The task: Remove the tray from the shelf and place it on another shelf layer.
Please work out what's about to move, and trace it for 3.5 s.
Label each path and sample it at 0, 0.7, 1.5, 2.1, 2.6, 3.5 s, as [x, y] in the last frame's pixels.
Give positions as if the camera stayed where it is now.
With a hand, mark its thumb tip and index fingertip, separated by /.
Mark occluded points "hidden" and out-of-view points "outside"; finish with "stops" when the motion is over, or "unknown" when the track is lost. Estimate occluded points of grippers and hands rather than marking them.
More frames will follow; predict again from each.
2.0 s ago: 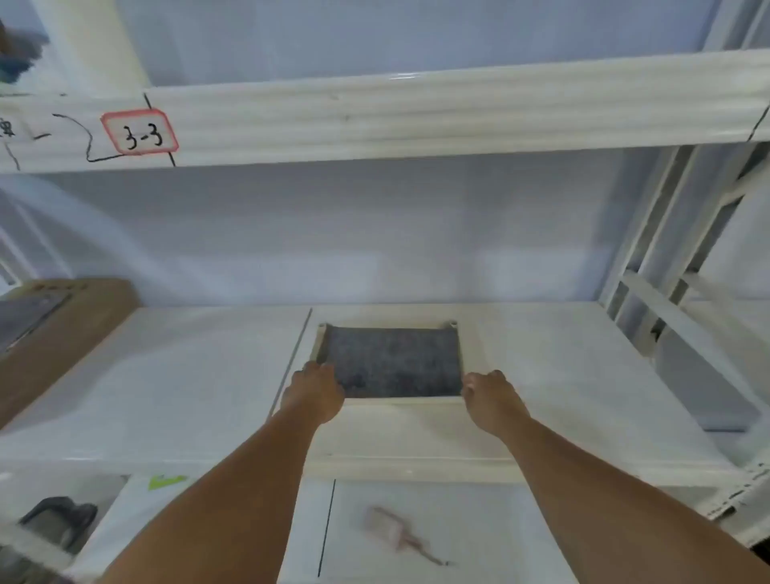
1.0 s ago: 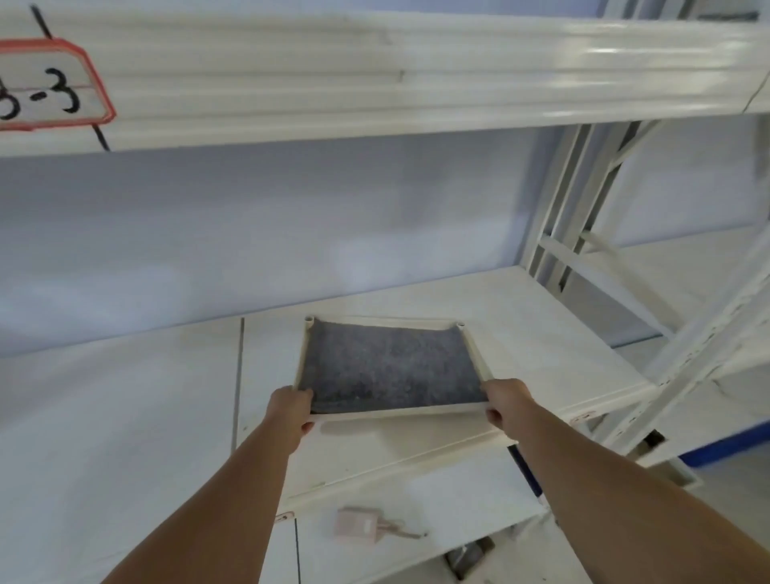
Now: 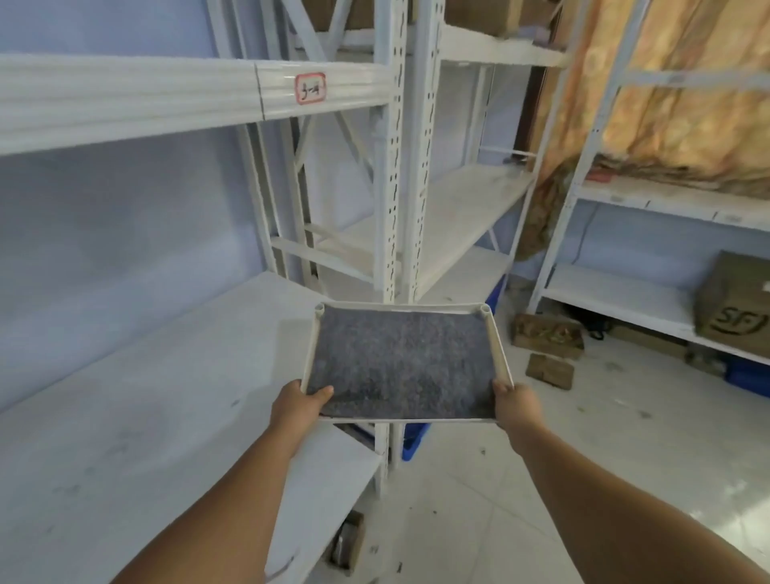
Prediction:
white tray with gray liner: [407, 364] [656, 346] outside outside outside outside
left hand: [332, 384]/[318, 388] [566, 341]/[548, 344] [702, 221]/[685, 235] [701, 210]/[699, 217] [765, 222]/[733, 218] [763, 198]/[762, 199]
right hand: [497, 381]/[495, 394] [767, 401]/[752, 409] outside outside outside outside

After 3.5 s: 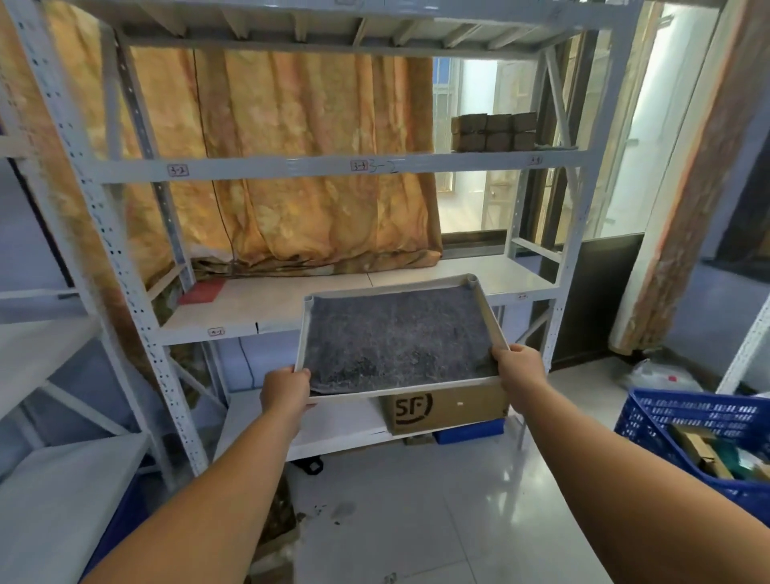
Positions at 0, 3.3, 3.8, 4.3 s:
white tray with gray liner: [399, 338] [400, 133] [403, 141] [404, 141]
right hand: [493, 346]/[487, 354] [440, 142]/[440, 143] [442, 145]/[443, 148] [443, 144]/[445, 147]

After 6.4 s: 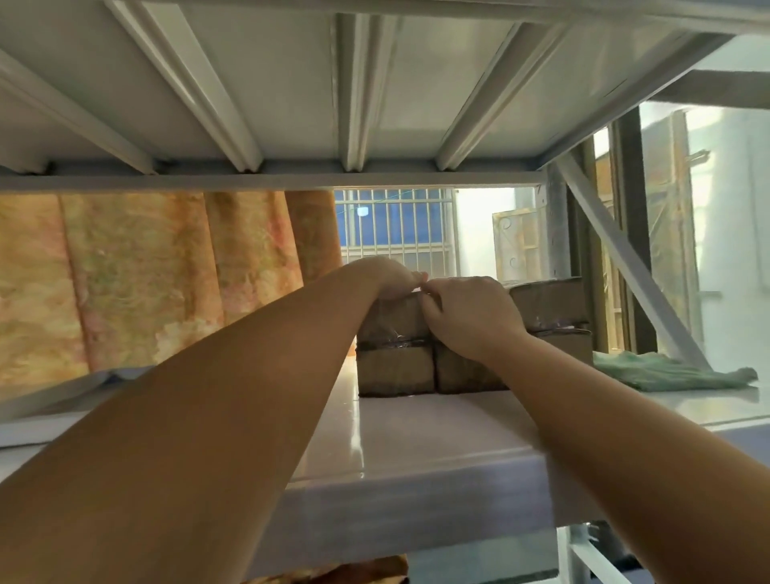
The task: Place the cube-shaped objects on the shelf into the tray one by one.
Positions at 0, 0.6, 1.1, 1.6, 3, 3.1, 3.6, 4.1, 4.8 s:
small taped cardboard box: [392, 319] [392, 317] [346, 311] [328, 333] [57, 384] [64, 385] [78, 388] [59, 391] [48, 394]
small taped cardboard box: [463, 315] [463, 315] [463, 315] [465, 317] [152, 353] [149, 360] [142, 385] [154, 383] [145, 384]
left hand: [429, 271]/[394, 286] [429, 290]/[412, 310] [382, 272]/[365, 279] [365, 292]/[346, 305] [117, 345]/[87, 363] [120, 350]/[98, 364] [109, 341]/[103, 364] [93, 348]/[106, 367] [101, 363]/[111, 365]
right hand: [422, 287]/[420, 284] [441, 286]/[440, 282] [411, 303]/[444, 281] [418, 307]/[440, 289] [128, 325]/[173, 313] [124, 332]/[171, 324] [68, 352]/[172, 347] [106, 354]/[152, 376] [99, 350]/[144, 369]

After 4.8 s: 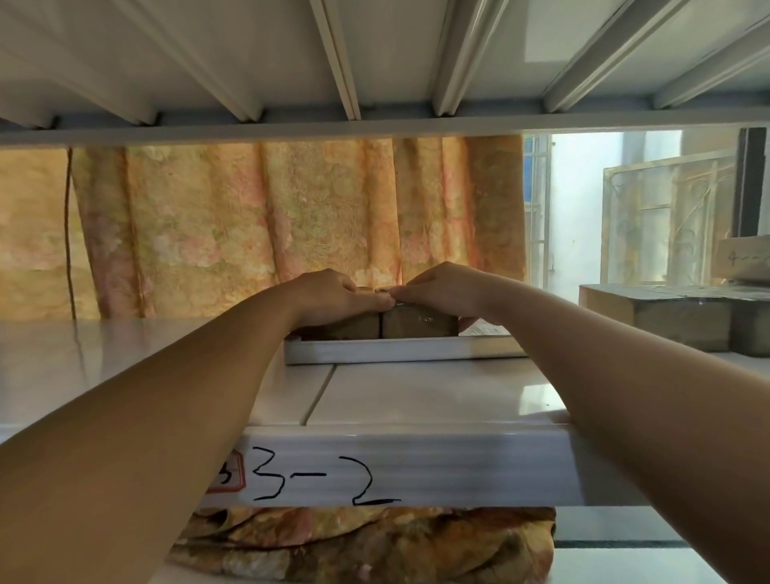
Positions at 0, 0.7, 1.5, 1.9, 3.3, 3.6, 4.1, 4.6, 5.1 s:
small taped cardboard box: [744, 258] [744, 258] [744, 258] [718, 270] [679, 232] [627, 240] [499, 265] [492, 282] [475, 303]
small taped cardboard box: [659, 315] [659, 315] [659, 315] [655, 323] [662, 243] [567, 247] [354, 251] [331, 263] [343, 277]
left hand: [399, 298]/[367, 302] [404, 265]/[391, 272] [764, 220]/[674, 241] [732, 295]/[654, 302] [737, 181]/[682, 190] [653, 191]/[568, 198] [413, 207]/[358, 210] [377, 214]/[337, 227] [391, 237]/[345, 231]
right hand: [386, 286]/[402, 307] [418, 229]/[427, 246] outside/[762, 188] outside outside [696, 204]/[724, 213] [481, 227]/[516, 230] [453, 250]/[488, 263] [450, 263]/[474, 276]

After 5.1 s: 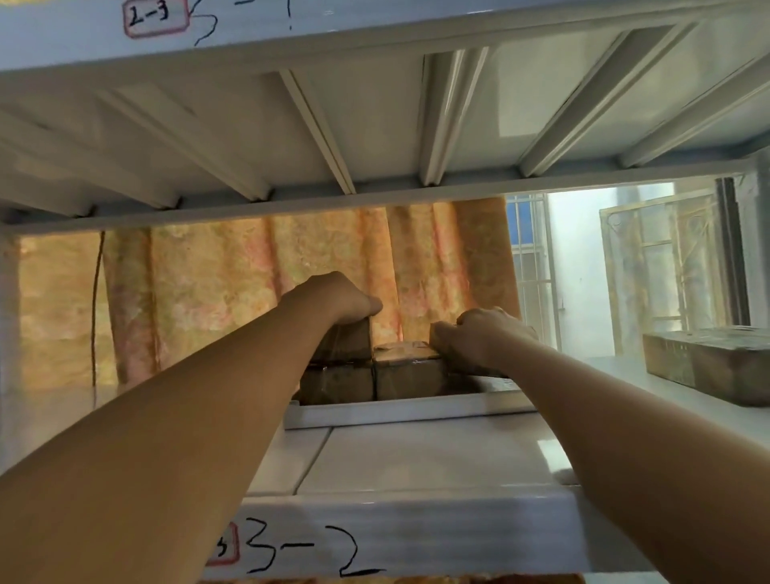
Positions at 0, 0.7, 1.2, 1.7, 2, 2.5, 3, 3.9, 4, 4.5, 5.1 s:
small taped cardboard box: [472, 355] [479, 373] [477, 374] [481, 374] [482, 373] [481, 373] [480, 364] stops
small taped cardboard box: [712, 362] [712, 362] [712, 362] [712, 362] [712, 362] [712, 362] [712, 362] [712, 362] [712, 362] [722, 378] [708, 341]
left hand: [382, 302]/[341, 296] [382, 308]/[342, 299] [380, 306]/[345, 300] [383, 307]/[349, 318] [372, 299]/[344, 316] [373, 299]/[341, 306] [402, 278]/[398, 274] outside/[746, 313] outside/[748, 320] outside/[734, 339] outside/[726, 287]
right hand: [440, 322]/[466, 331] [429, 333]/[459, 346] [434, 340]/[465, 355] [445, 342]/[460, 355] [448, 344]/[456, 350] [446, 338]/[458, 345] [460, 311]/[458, 312] outside outside [766, 334]/outside outside

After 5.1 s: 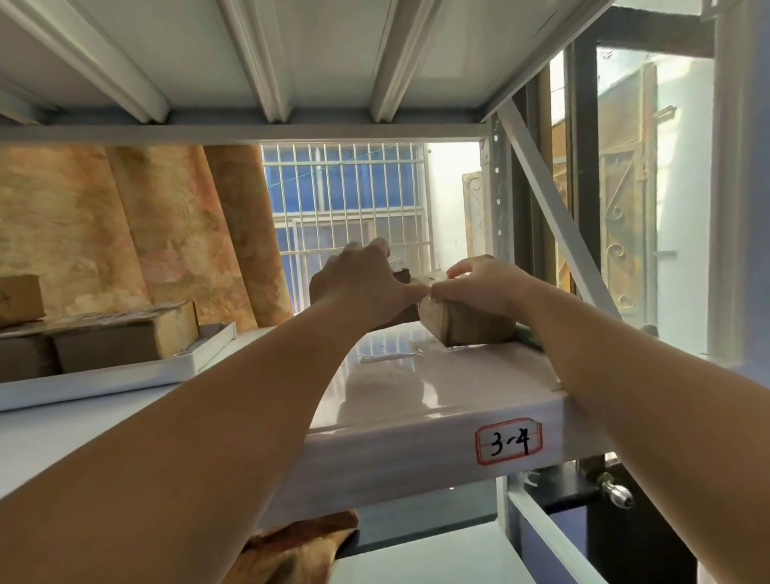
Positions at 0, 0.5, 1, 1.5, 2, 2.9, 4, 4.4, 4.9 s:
small taped cardboard box: [379, 301] [394, 253] [380, 291] [319, 295] [160, 268] [64, 283] [37, 307] [47, 306] [43, 309]
small taped cardboard box: [467, 317] [470, 304] [465, 303] [439, 297] [317, 281] [129, 273] [115, 292] [131, 301] [131, 303]
left hand: [424, 279]/[386, 248] [439, 251]/[394, 199] [404, 246]/[381, 230] [357, 252]/[336, 264] [205, 224]/[167, 234] [62, 251]/[47, 239] [37, 315]/[60, 262] [30, 325]/[55, 269] [22, 313]/[43, 263]
right hand: [426, 287]/[440, 291] [428, 260]/[446, 279] [430, 267]/[449, 276] [398, 264]/[417, 265] [267, 246]/[306, 235] [74, 240]/[131, 239] [63, 255]/[122, 253] [77, 253]/[139, 254] [70, 259]/[114, 277]

